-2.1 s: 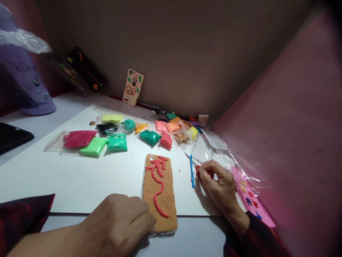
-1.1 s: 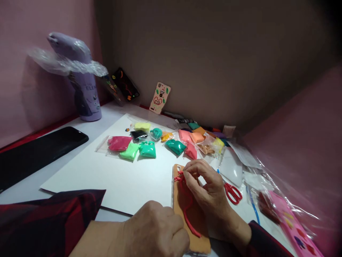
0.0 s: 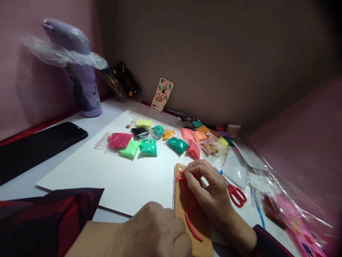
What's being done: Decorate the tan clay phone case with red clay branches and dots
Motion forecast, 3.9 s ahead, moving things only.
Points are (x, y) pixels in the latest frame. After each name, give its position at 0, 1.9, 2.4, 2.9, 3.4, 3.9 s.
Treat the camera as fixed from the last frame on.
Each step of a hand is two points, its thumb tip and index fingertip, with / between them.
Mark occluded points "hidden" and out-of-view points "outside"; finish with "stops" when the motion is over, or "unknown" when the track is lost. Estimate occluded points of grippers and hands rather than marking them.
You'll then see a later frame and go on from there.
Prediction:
left hand: (183, 238)/outside outside outside (178, 235)/(180, 251) (185, 235)/(178, 255) (176, 238)/outside
right hand: (189, 173)/(189, 181) (188, 175)/(188, 183) (189, 176)/(189, 184) (232, 191)/(235, 202) (235, 196)/(240, 207) (236, 196)/(238, 205)

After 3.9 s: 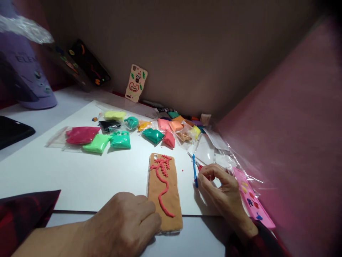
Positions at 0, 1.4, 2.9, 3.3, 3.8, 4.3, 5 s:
thin metal needle: hidden (176, 167) hidden hidden (183, 165) (203, 184) (199, 181)
left hand: (147, 223)/(149, 244) (146, 225)/(149, 235) (147, 225)/(146, 240) (148, 225)/(148, 235) (148, 228)/(148, 235) (149, 221)/(151, 242) (153, 224)/(156, 239)
right hand: (202, 175)/(203, 182) (184, 167)/(183, 173) (166, 166)/(165, 172) (166, 167)/(164, 172) (190, 169)/(190, 172) (210, 179)/(211, 186) (204, 179)/(205, 186)

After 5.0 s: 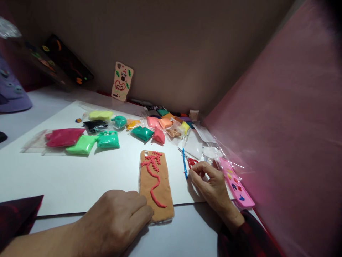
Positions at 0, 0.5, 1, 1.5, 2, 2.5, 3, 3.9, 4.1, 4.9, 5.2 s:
tan clay phone case: (156, 185) (156, 185) (153, 187) (148, 189) (148, 189) (148, 189) (148, 190) (147, 189) (153, 187) (156, 183) (156, 183)
thin metal needle: (189, 173) (189, 173) hidden hidden hidden hidden hidden hidden (190, 154) (194, 160) (195, 162)
left hand: (144, 217)/(148, 230) (142, 217)/(144, 234) (136, 222)/(137, 233) (138, 217)/(137, 234) (138, 216)/(137, 233) (137, 219)/(135, 234) (136, 218)/(136, 239) (138, 222)/(135, 240) (132, 226)/(138, 237) (142, 215)/(141, 230) (142, 216)/(141, 229)
right hand: (192, 171)/(194, 177) (194, 170)/(194, 176) (161, 164)/(162, 171) (153, 168)/(152, 173) (153, 168)/(153, 173) (152, 167)/(151, 173) (152, 167)/(151, 173) (157, 166)/(157, 171) (195, 155)/(196, 155) (229, 174)/(227, 178) (200, 162)/(198, 167)

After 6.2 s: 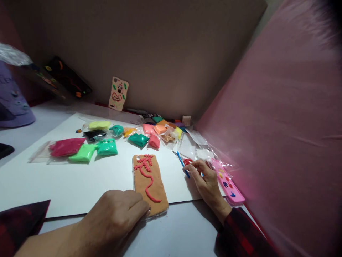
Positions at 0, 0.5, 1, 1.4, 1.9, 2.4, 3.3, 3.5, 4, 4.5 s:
blue plastic sculpting tool: (183, 165) (184, 164) (181, 160) (180, 160) (182, 165) (180, 164) (180, 164) (180, 164) (177, 162) (176, 161)
right hand: (190, 166)/(188, 170) (191, 161)/(189, 165) (186, 158)/(186, 163) (187, 160)/(186, 165) (189, 159)/(187, 163) (186, 159)/(186, 164) (192, 159)/(190, 161) (188, 161)/(186, 164) (184, 162)/(184, 166) (184, 163)/(181, 165)

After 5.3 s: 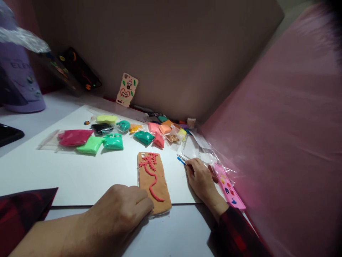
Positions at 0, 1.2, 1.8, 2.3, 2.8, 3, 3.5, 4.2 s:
blue plastic sculpting tool: (182, 161) (184, 164) (184, 161) (184, 160) (191, 164) stops
thin metal needle: hidden hidden (181, 164) (181, 163) (180, 163) (181, 158) (181, 156) hidden
left hand: (144, 210)/(142, 223) (141, 213)/(141, 224) (141, 213)/(142, 225) (145, 206)/(141, 219) (144, 205)/(163, 192) (151, 204)/(159, 202) (159, 205)/(151, 211) (157, 205)/(151, 214)
right hand: (189, 165)/(186, 167) (193, 169)/(189, 169) (192, 166)/(188, 167) (190, 166)/(187, 166) (189, 165)/(186, 166) (188, 165)/(184, 167) (187, 163)/(182, 165) (186, 158)/(183, 162)

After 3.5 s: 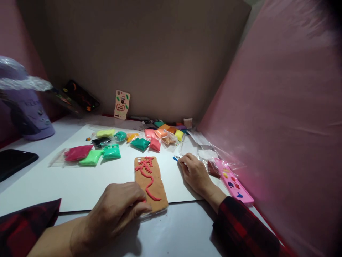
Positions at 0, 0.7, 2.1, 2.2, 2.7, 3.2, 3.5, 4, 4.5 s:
small red clay lump: (145, 202) hidden (143, 181) (143, 181) (148, 201) (149, 205) (149, 199) (148, 198) (150, 195)
left hand: (148, 202)/(142, 209) (147, 203)/(142, 212) (144, 180)/(144, 183) (145, 179)/(142, 187) (147, 202)/(149, 204) (150, 204)/(151, 210) (149, 198)/(147, 209) (151, 197)/(149, 207) (149, 195)/(150, 208)
right hand: (183, 162)/(179, 165) (182, 158)/(180, 162) (174, 165)/(170, 164) (174, 170)/(166, 166) (175, 179)/(164, 175) (161, 215)/(152, 206) (156, 209)/(148, 203) (158, 209)/(151, 199) (156, 206)/(149, 195)

